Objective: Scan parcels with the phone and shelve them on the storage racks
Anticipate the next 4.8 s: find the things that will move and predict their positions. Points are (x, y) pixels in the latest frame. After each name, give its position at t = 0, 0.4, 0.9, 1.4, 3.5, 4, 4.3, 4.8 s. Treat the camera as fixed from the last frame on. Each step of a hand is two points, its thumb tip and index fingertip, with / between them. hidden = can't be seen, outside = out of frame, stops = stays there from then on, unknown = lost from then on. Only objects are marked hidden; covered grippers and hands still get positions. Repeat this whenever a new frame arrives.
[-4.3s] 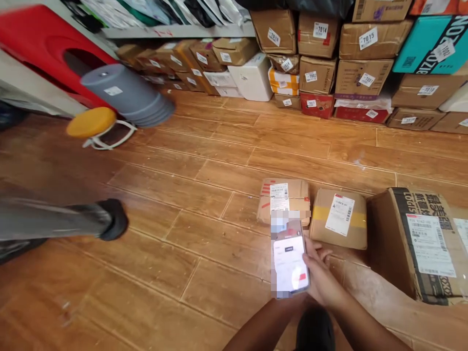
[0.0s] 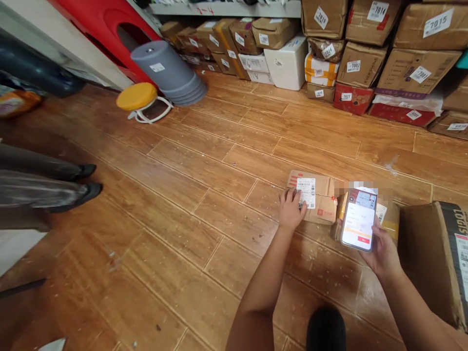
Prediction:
smartphone: (359, 218) (328, 187) (316, 178) (312, 194) (310, 237) (322, 243) (335, 248) (352, 246)
small cardboard box with red print: (312, 197) (308, 204) (299, 204) (299, 206) hidden (303, 203) (306, 201) (310, 199)
left hand: (303, 202)/(302, 193) (297, 205)/(299, 198) (298, 219)/(296, 204) (299, 222)/(295, 207) unknown
right hand: (367, 223)/(360, 205) (325, 187)/(327, 183) (311, 181)/(317, 175) (312, 192)/(315, 185) (311, 262)/(308, 223) (328, 275)/(321, 228) (339, 277)/(333, 229) (358, 277)/(353, 225)

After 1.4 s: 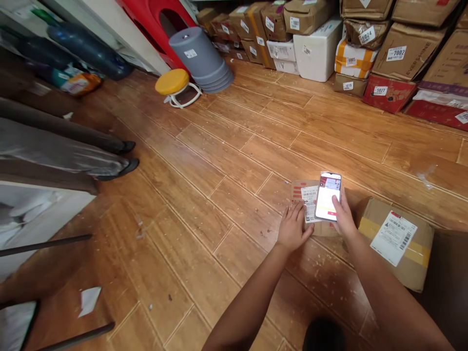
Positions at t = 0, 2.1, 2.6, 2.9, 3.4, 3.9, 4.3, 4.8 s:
smartphone: (328, 196) (325, 250) (337, 258) (352, 267) (373, 269) (397, 272) (431, 228) hidden
small cardboard box with red print: (313, 208) hidden (318, 205) (320, 203) (325, 200) (345, 205) (345, 205) hidden
right hand: (329, 194)/(333, 187) (324, 283)/(323, 231) (342, 300)/(337, 240) (356, 306)/(351, 243) (380, 312)/(375, 241) (406, 298)/(396, 251) outside/(415, 206) unknown

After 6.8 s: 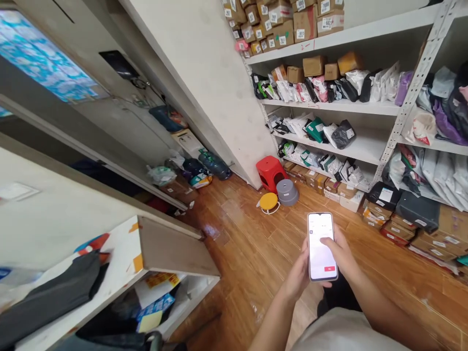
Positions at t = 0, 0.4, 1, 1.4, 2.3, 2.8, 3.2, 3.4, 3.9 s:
smartphone: (322, 246) (316, 184) (311, 145) (300, 135) (296, 126) (299, 129) stops
left hand: (309, 245)/(314, 229) (307, 180)/(313, 177) (304, 140)/(309, 141) unknown
right hand: (321, 239)/(321, 226) (317, 184)/(316, 176) (314, 148)/(311, 145) (299, 133)/(300, 135) (293, 126)/(297, 126) (299, 131)/(300, 127) (301, 129)/(303, 128) stops

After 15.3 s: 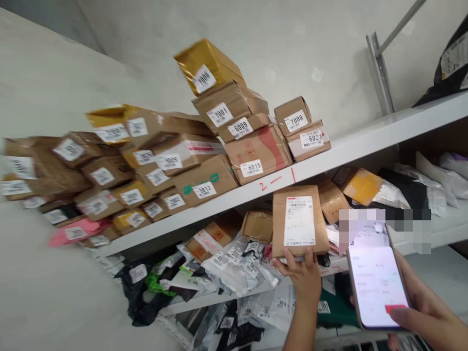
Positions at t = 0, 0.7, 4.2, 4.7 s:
smartphone: (376, 276) (403, 262) hidden hidden
flat taped brown cardboard box: (298, 221) (288, 273) (352, 115) (352, 115)
small brown cardboard box: (257, 226) hidden (267, 215) (246, 237)
left hand: (305, 250)/(308, 248) (306, 319)/(304, 321) (274, 229)/(253, 209) (250, 260)/(207, 251)
right hand: (387, 301)/(377, 244) (415, 290)/(396, 234) unknown

